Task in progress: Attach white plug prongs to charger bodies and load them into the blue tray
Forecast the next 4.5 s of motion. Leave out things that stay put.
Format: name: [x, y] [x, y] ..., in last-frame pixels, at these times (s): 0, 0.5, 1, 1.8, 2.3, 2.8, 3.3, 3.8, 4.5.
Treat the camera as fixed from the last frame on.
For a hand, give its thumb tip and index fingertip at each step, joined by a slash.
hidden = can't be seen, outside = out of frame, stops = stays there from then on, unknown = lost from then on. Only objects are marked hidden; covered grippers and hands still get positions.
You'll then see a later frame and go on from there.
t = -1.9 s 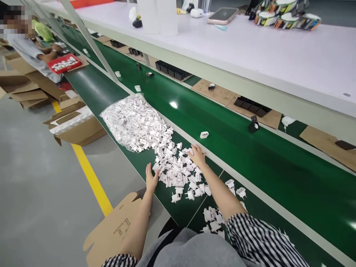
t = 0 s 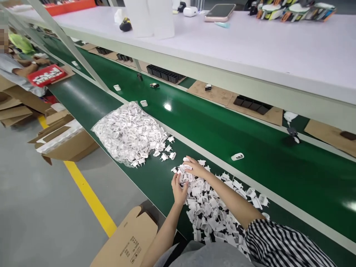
pile of white plug prongs: [210, 206] [212, 206] [225, 209] [227, 210] [227, 210] [230, 210] [234, 212] [250, 223] [237, 212]
white charger body: [238, 156] [238, 156] [287, 165] outside outside stops
left hand: [186, 181]/[181, 173] [185, 172]/[182, 164] [203, 173]/[199, 164] [213, 156]/[213, 157] [190, 207]/[193, 181] [202, 240]/[212, 223] [227, 261]/[236, 245] [228, 245]/[234, 233] [213, 172]/[211, 160]
right hand: [185, 169]/[182, 164] [201, 168]/[198, 166] [243, 167]/[242, 161] outside outside/[251, 257] outside/[241, 253] outside outside [223, 172]/[222, 162]

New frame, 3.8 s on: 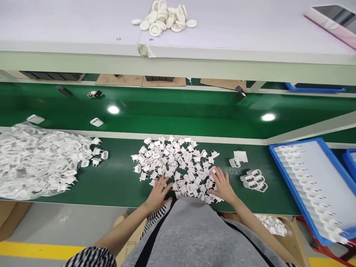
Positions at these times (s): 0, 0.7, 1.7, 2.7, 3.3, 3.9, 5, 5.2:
pile of white plug prongs: [179, 166] [172, 165] [181, 170] [186, 170] [188, 177] stops
white charger body: [235, 162] [235, 162] [235, 162] [235, 162] [235, 162] [235, 162] [238, 203] [241, 204]
white plug prong cap: hidden hidden hidden [172, 132] [179, 133] [238, 193] [246, 209] [245, 205]
left hand: [167, 189]/[169, 179] [143, 148]/[140, 140] [150, 161]/[147, 157] [187, 140]/[186, 135] [180, 133]/[180, 129] [237, 194]/[232, 190] [244, 208]/[240, 197] [244, 208]/[239, 196]
right hand: [207, 187]/[209, 171] [147, 143]/[147, 137] [189, 141]/[186, 139] [215, 202]/[221, 188] unknown

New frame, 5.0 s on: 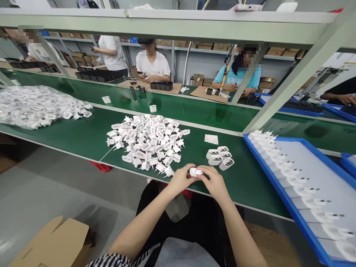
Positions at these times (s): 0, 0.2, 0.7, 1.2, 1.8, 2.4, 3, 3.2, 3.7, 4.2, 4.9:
white charger body: [194, 174] [195, 173] [198, 173] [215, 181] [235, 180] [252, 179] stops
white charger body: [215, 160] [215, 160] [215, 160] [215, 160] [215, 160] [214, 159] [207, 173] [207, 174] [207, 174] [210, 174] [223, 183]
white plug prong cap: [196, 171] [198, 170] [199, 169] [219, 177] [239, 176] [258, 176] stops
white plug prong cap: hidden hidden hidden hidden [197, 147] [230, 165] [217, 169] [213, 170] [211, 169] [211, 170] [228, 179]
left hand: [198, 178]/[197, 167] [198, 176]/[196, 165] [197, 179]/[195, 174] [187, 161]/[189, 152] [194, 150]/[195, 149] [213, 163]/[211, 155] [209, 177]/[209, 168] [209, 176]/[210, 167] [209, 175]/[210, 167] [207, 174]/[205, 171] [215, 132]/[214, 129]
right hand: [200, 172]/[195, 169] [202, 172]/[197, 167] [201, 175]/[197, 174] [223, 181]/[220, 181] [238, 168]/[237, 156] [230, 169]/[233, 164] [220, 170]/[217, 167] [214, 171]/[210, 167] [212, 171]/[207, 167] [211, 174]/[207, 171] [227, 184]/[223, 179]

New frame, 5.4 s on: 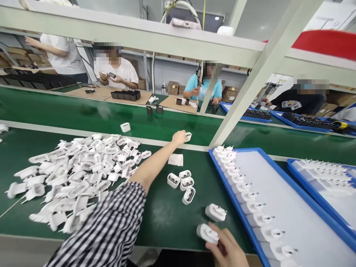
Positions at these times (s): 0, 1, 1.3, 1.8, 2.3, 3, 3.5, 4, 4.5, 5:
white charger body: [187, 137] [154, 226] [154, 226] [155, 224] [155, 224] [158, 233] [184, 227] [208, 222] [205, 225] [205, 225]
white charger body: [125, 128] [125, 128] [125, 128] [125, 128] [125, 128] [125, 128] [179, 135] [168, 150] [151, 225] [151, 225]
white plug prong cap: [210, 232] [208, 224] stops
white plug prong cap: hidden [105, 230] [121, 229] [141, 250] [156, 220] [159, 228] [188, 223] [213, 220] stops
left hand: [186, 139]/[184, 135] [98, 231]/[111, 215] [120, 232]/[129, 215] [140, 250]/[152, 217] [157, 228]/[159, 211] [150, 240]/[153, 224] [180, 137]/[176, 132] [169, 156]/[168, 151] [136, 205]/[138, 186] [142, 195]/[143, 198]
right hand: [209, 238]/[208, 222] [166, 253]/[164, 253] [142, 258]/[136, 251] [149, 249]/[143, 234] [159, 222]/[155, 210] [165, 231]/[161, 228] unknown

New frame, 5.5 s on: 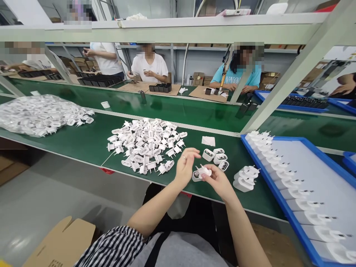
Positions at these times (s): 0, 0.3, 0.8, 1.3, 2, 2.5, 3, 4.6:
white charger body: [197, 176] [197, 176] [196, 174] [196, 175] [200, 174] [226, 199] [247, 187] [247, 187]
white plug prong cap: [205, 171] [204, 170] [199, 172] [198, 171] [200, 171] [230, 196] [252, 185] [252, 185]
white plug prong cap: hidden hidden hidden hidden hidden hidden [192, 167] [215, 162]
left hand: [190, 154]/[199, 158] [200, 185]/[197, 168] [198, 177]/[196, 168] [198, 177]/[197, 168] [195, 181]/[194, 175] [201, 190]/[200, 177] [193, 166]/[193, 163] [204, 165]/[207, 155]
right hand: [202, 173]/[203, 168] [205, 172]/[205, 169] [202, 174]/[196, 168] [199, 172]/[194, 170] [201, 176]/[199, 176] [232, 201]/[230, 196] [241, 199]/[247, 193] [214, 164]/[215, 162]

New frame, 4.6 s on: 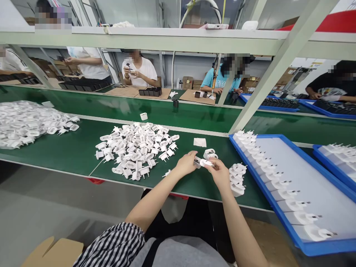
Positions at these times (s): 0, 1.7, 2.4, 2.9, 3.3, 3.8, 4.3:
white charger body: [197, 162] [193, 175] [239, 190] [237, 187] stops
white charger body: [144, 116] [144, 116] [144, 116] [183, 117] [190, 120] [170, 158] [181, 173]
white plug prong cap: [206, 162] [194, 172] [242, 187] [241, 184] stops
white plug prong cap: [167, 174] [167, 174] [167, 174] [167, 174] [167, 174] [168, 180] [189, 172]
left hand: [196, 166]/[199, 156] [191, 181]/[188, 177] [242, 198]/[233, 172] [186, 123]/[183, 119] [188, 123]/[188, 121] [171, 162]/[171, 155] [185, 176]/[185, 165]
right hand: [206, 165]/[206, 162] [196, 182]/[195, 179] [243, 193]/[243, 189] unknown

